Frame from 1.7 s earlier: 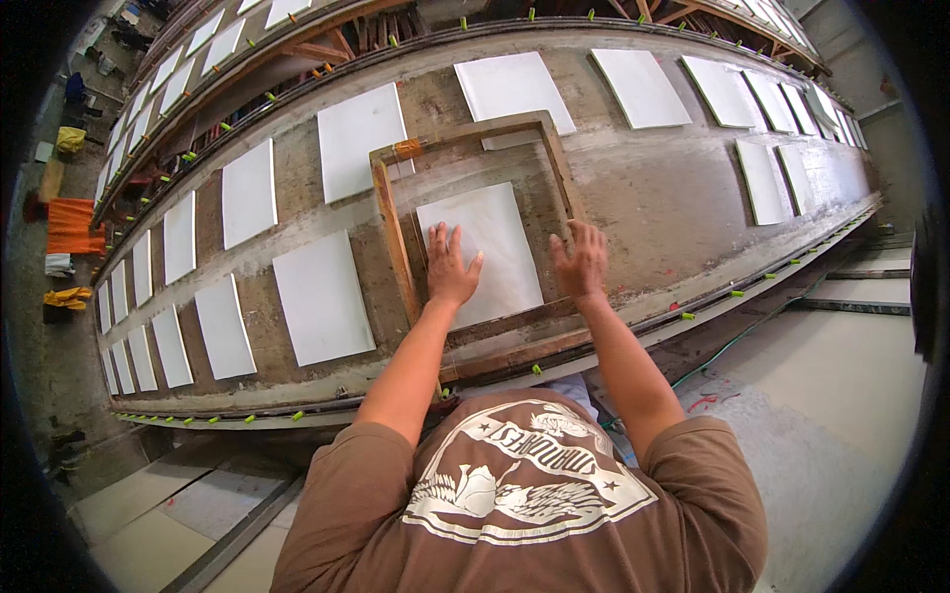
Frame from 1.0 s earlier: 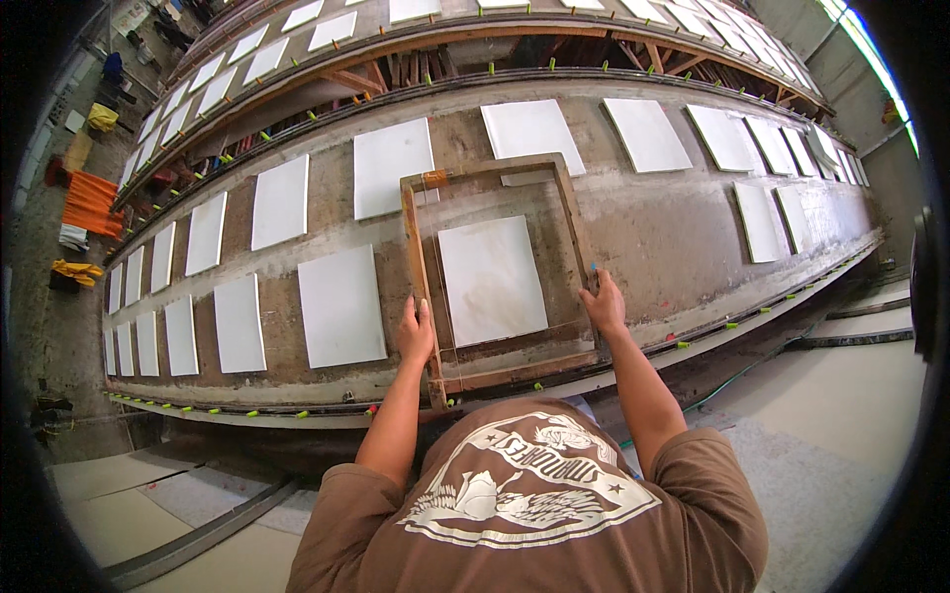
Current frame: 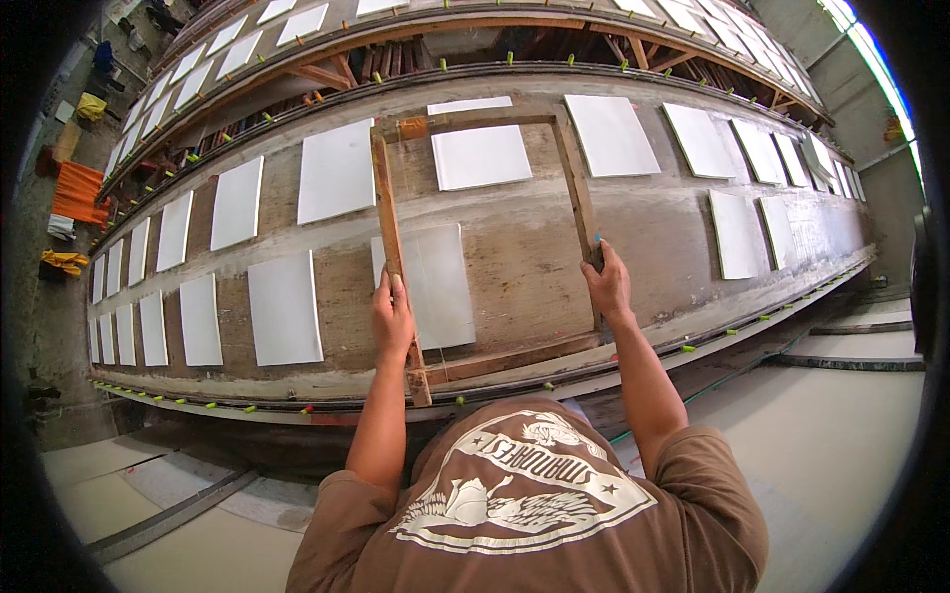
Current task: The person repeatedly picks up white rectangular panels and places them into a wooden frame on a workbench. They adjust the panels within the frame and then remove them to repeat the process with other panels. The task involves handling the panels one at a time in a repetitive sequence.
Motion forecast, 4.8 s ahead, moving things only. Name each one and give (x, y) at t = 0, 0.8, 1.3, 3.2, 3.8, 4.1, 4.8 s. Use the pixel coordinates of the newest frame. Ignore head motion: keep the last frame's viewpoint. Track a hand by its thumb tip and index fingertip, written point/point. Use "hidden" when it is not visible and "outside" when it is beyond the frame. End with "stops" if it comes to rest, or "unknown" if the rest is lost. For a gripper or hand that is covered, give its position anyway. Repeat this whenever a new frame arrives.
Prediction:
wooden frame: (490, 245) (579, 249) (581, 257) stops
white rectangular panel: (738, 234) (738, 234) (738, 234) (738, 234) (725, 231) (742, 250) (616, 241)
left hand: (398, 280)/(387, 264) (500, 276)/(479, 268) (502, 283)/(482, 272) (660, 282)/(649, 259) (684, 268)/(674, 252) (736, 250)/(739, 221) (581, 241)/(558, 240)
right hand: (586, 265)/(601, 241) (645, 272)/(657, 251) (648, 277)/(660, 256) (695, 258)/(718, 247) (743, 250)/(748, 251) (746, 231)/(750, 219) (636, 231)/(642, 216)

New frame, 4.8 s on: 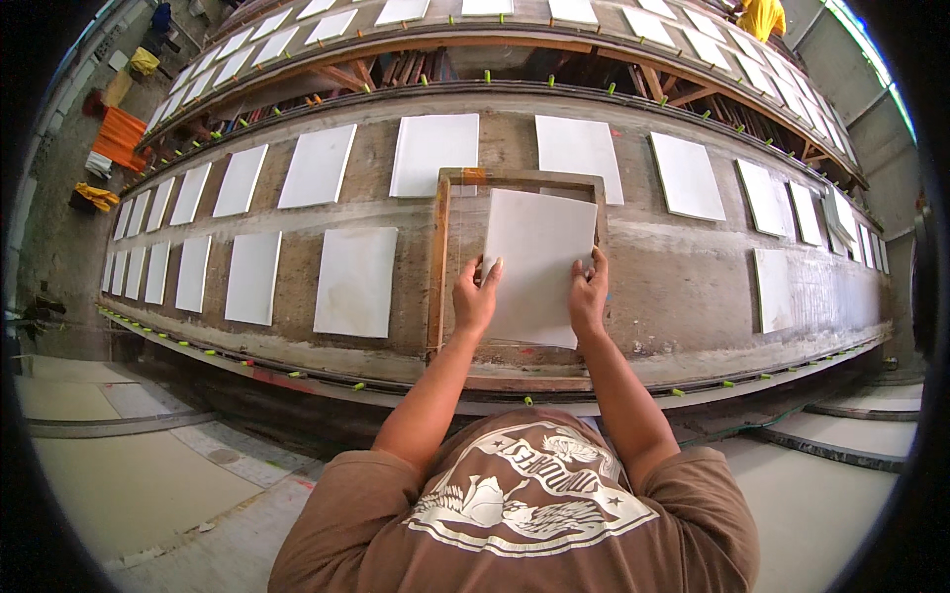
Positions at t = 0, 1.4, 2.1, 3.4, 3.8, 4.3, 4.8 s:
white rectangular panel: (537, 267) (505, 285) stops
left hand: (499, 261)/(485, 257) (470, 298)/(428, 266) (468, 300)/(427, 266) (467, 300)/(427, 268) (465, 304)/(427, 272) (512, 281)/(494, 256) (510, 290)/(492, 264)
right hand: (576, 262)/(590, 248) (543, 273)/(555, 263) (541, 277)/(555, 266) (530, 278)/(556, 264) (487, 298)/(501, 265) (508, 289)/(517, 263) (518, 241)/(533, 218)

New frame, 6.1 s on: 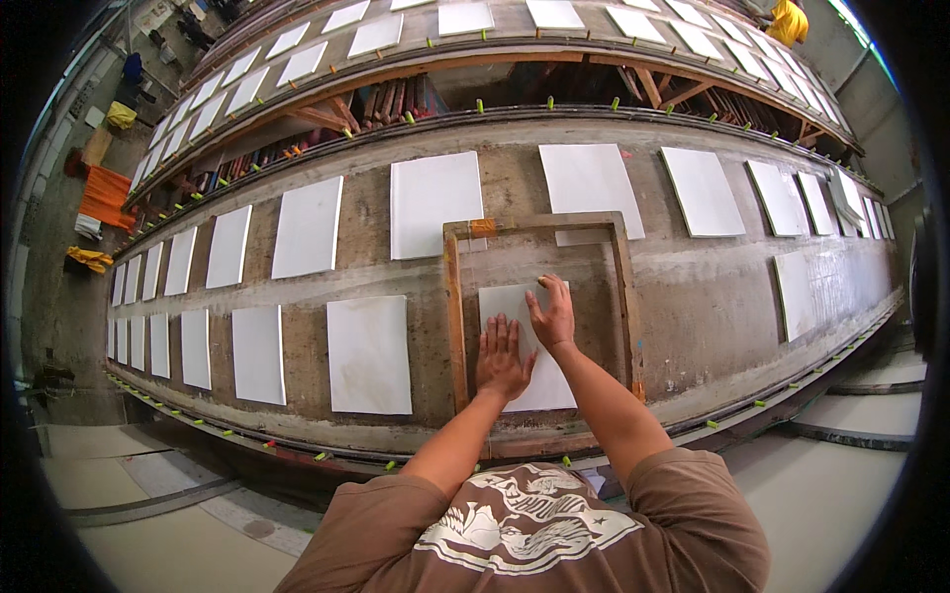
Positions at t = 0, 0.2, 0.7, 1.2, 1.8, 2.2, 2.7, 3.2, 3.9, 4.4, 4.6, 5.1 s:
wooden frame: (543, 334) (543, 334) (543, 334) (543, 334) (543, 334) (537, 333) (543, 330) (546, 331) (627, 306) (665, 303) (665, 306) (669, 311)
left hand: (533, 351)/(511, 319) (532, 353)/(511, 320) (533, 352)/(512, 320) (533, 350)/(511, 317) (530, 348)/(506, 310) (459, 355)/(439, 342) (456, 357)/(442, 349) (451, 358)/(441, 350) (543, 343)/(530, 334) (598, 337)/(578, 331) (597, 342)/(575, 335) (605, 345)/(585, 336)
right hand: (529, 290)/(540, 276) (493, 272)/(499, 282) (519, 260)/(521, 263) (543, 360)/(553, 345) (566, 341)/(577, 327) (621, 347)/(646, 330) (622, 356)/(639, 331) (630, 361)/(648, 334) (696, 333)/(709, 306) (719, 328)/(730, 306) stops

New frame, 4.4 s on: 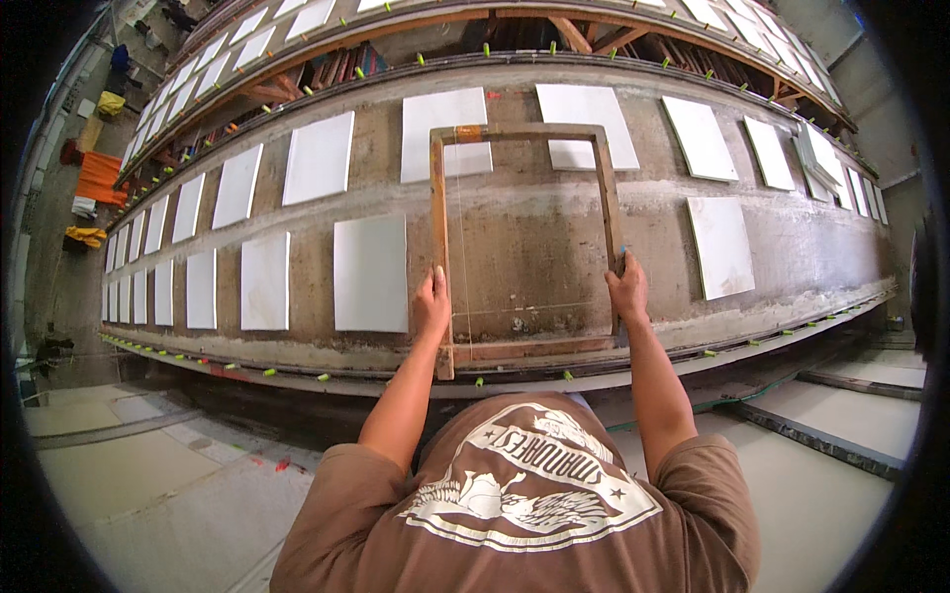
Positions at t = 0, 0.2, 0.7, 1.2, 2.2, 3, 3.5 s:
wooden frame: (527, 242) (529, 245) (534, 250) (540, 253) stops
white rectangular panel: (721, 246) (721, 246) (721, 246) (721, 246) (721, 246) (711, 245) (738, 229)
left hand: (441, 270)/(434, 267) (445, 276)/(435, 272) (452, 279)/(443, 273) (458, 284)/(449, 275) (492, 279)/(470, 266) (687, 321)/(686, 287) (701, 283)/(698, 244)
right hand: (608, 275)/(625, 252) (610, 273)/(627, 251) (614, 279)/(632, 257) (621, 281)/(638, 259) (621, 278)/(641, 262) (717, 276)/(743, 277) (748, 255)/(756, 250)

